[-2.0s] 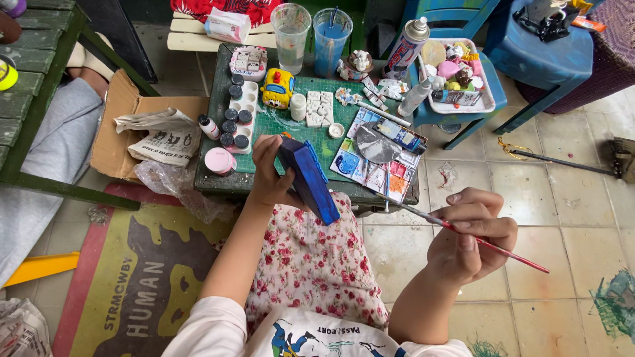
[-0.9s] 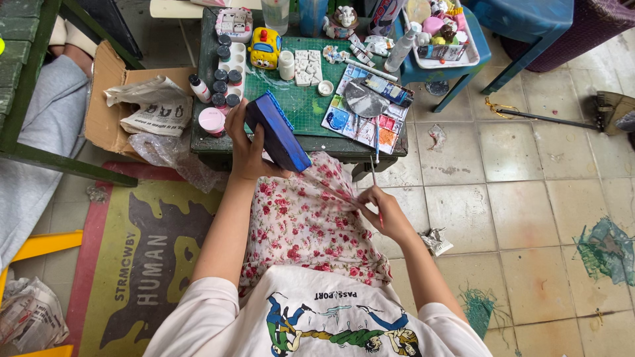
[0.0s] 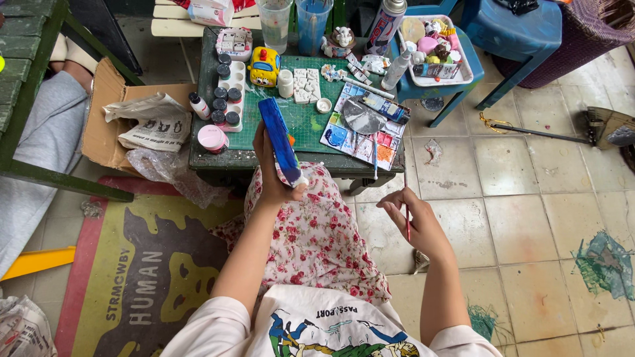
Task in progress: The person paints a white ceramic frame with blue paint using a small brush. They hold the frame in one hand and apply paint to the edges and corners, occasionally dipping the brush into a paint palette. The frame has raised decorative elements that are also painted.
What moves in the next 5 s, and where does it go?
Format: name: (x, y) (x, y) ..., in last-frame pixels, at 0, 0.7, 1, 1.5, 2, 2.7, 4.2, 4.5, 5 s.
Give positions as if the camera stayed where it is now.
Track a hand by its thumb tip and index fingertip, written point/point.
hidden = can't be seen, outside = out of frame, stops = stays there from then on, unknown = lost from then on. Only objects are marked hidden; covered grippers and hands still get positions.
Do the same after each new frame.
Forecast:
blue and white ceramic frame: (282, 142) (287, 65) (305, 56) (332, 47) (351, 51) (360, 62) (383, 41) (386, 39) (381, 35)
red-handled paintbrush: (407, 208) (379, 97) (381, 89) (392, 82) (468, 61) (479, 53) (491, 35) (483, 42) (474, 32)
left hand: (305, 189)/(266, 129) (322, 88)/(273, 63) (336, 77)/(290, 54) (359, 67)/(318, 43) (370, 78)/(341, 41) (353, 107)/(370, 44) (374, 82)/(394, 24) (374, 79)/(397, 24) (370, 74)/(392, 19)
right hand: (385, 205)/(394, 206) (380, 97)/(377, 96) (380, 90)/(379, 90) (391, 82)/(391, 82) (471, 59)/(470, 60) (470, 51)/(471, 52) (480, 33)/(481, 31) (475, 39)/(476, 35) (465, 29)/(470, 24)

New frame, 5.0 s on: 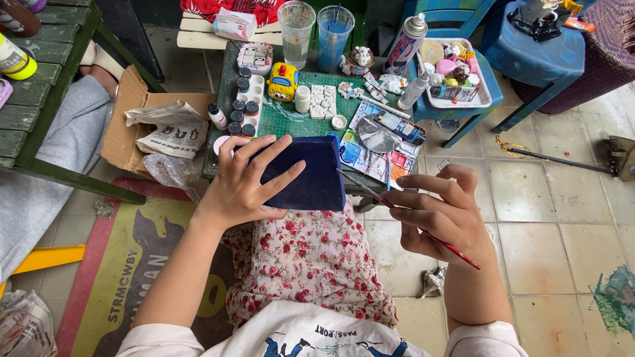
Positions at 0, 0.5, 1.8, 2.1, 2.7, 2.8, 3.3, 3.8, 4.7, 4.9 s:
blue and white ceramic frame: (299, 174) (317, 163) (328, 149) (323, 148) (321, 149) (321, 149) (328, 151) (331, 151) (334, 145) (334, 144)
red-handled paintbrush: (410, 220) (439, 198) (447, 166) (460, 177) (438, 187) (440, 191) (440, 197) (437, 200) (444, 197) (443, 196)
left hand: (288, 213)/(305, 165) (304, 203)/(323, 155) (316, 187)/(335, 140) (318, 192)/(325, 136) (317, 195)/(322, 137) (317, 195)/(323, 138) (319, 200)/(332, 142) (322, 196)/(336, 139) (324, 192)/(337, 133) (325, 191)/(337, 133)
right hand: (400, 207)/(402, 212) (428, 188)/(429, 191) (436, 156)/(435, 159) (453, 168)/(454, 171) (433, 181)/(432, 182) (431, 185)/(431, 188) (429, 185)/(430, 190) (425, 190)/(428, 191) (435, 186)/(435, 191) (434, 184)/(434, 190)

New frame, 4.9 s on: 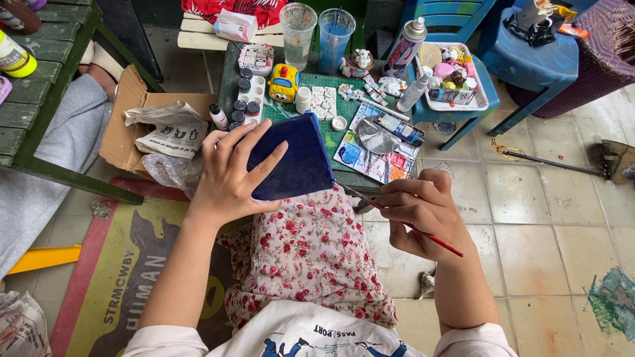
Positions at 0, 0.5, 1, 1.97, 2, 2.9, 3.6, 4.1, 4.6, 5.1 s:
blue and white ceramic frame: (289, 158) (288, 158) (284, 163) (274, 171) (274, 171) (250, 168) (260, 180) (276, 187) (280, 190) (286, 187)
red-handled paintbrush: (400, 219) (402, 217) (400, 223) (412, 201) (411, 201) (385, 214) (392, 206) (374, 204) (360, 186) (360, 180)
left hand: (282, 208)/(287, 146) (280, 208)/(286, 146) (279, 212)/(282, 151) (269, 219)/(270, 159) (269, 220)/(270, 160) (252, 212)/(244, 155) (240, 204)/(259, 173) (251, 200)/(277, 176) (280, 212)/(280, 187) (298, 213)/(281, 185)
right hand: (392, 204)/(388, 213) (397, 203)/(392, 212) (396, 212)/(392, 219) (398, 197)/(403, 197) (398, 197)/(403, 196) (370, 206)/(383, 211) (405, 211)/(405, 208) (374, 203)/(372, 200) (358, 187)/(358, 185) (359, 181)/(360, 179)

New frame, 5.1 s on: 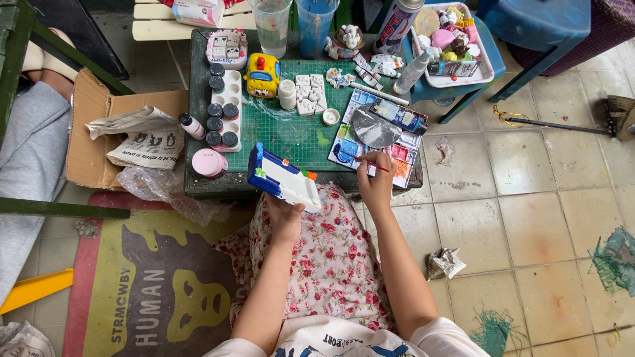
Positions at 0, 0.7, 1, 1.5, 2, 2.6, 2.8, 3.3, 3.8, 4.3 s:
blue and white ceramic frame: (284, 178) (307, 184) (303, 195) (301, 199) (302, 197) (332, 118) (338, 86) (337, 91) (334, 92) (331, 95)
red-handled paintbrush: (364, 161) (423, 280) (404, 322) (391, 326) (395, 325) (505, 205) (499, 146) (426, 146) (421, 140) (421, 143)
left hand: (300, 206)/(278, 176) (347, 225)/(321, 181) (356, 240)/(327, 193) (355, 246)/(332, 196) (356, 244)/(336, 195) (382, 162)/(357, 121) (385, 126)/(357, 89) (389, 117)/(377, 95) (390, 109)/(377, 78) (387, 114)/(379, 86)
right hand: (362, 162)/(363, 160) (427, 287)/(423, 275) (406, 327)/(401, 312) (390, 333)/(386, 315) (397, 329)/(393, 314) (532, 215)/(521, 205) (510, 157)/(507, 146) (425, 148)/(428, 143) (420, 143)/(423, 139) (419, 146)/(421, 140)

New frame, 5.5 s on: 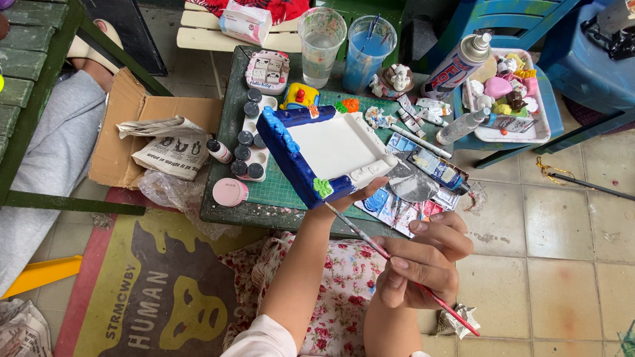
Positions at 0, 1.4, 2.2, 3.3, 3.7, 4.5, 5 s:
red-handled paintbrush: (402, 268) (402, 206) (447, 224) (376, 287) stops
left hand: (385, 183)/(378, 149) (362, 182)/(337, 145) (360, 182)/(336, 145) (378, 207)/(379, 175) stops
right hand: (396, 268)/(399, 259) (391, 204)/(396, 204) (440, 211)/(445, 209) (371, 284)/(377, 280) stops

